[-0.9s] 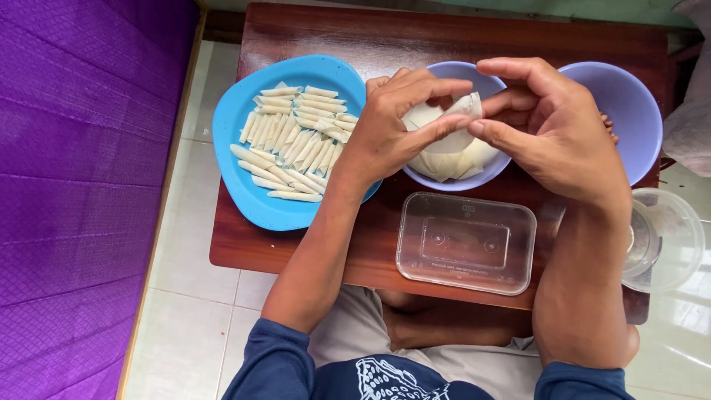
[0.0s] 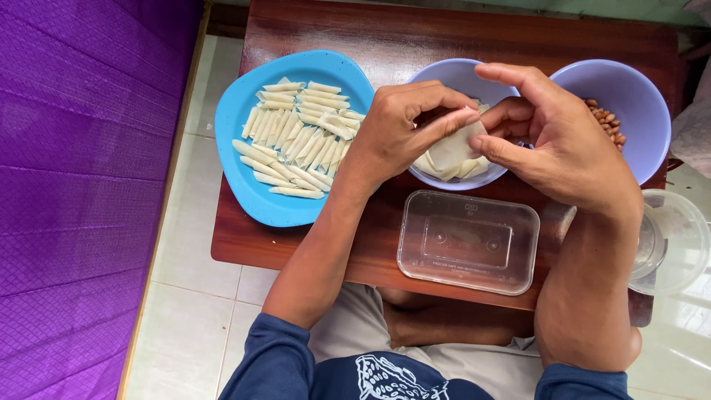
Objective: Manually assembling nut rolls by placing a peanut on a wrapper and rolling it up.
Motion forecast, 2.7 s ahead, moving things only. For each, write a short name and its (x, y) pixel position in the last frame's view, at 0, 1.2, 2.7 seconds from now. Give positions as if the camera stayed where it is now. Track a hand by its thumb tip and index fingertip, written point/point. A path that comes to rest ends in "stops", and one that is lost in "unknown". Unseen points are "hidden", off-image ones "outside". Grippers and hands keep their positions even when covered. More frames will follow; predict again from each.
thin white pastry wrapper: (457, 142) (468, 138) (472, 124)
left hand: (467, 118)/(472, 109) (456, 125)/(461, 112) (442, 126)/(450, 116)
right hand: (480, 150)/(475, 73) (480, 131)/(476, 123) (481, 120)/(478, 109)

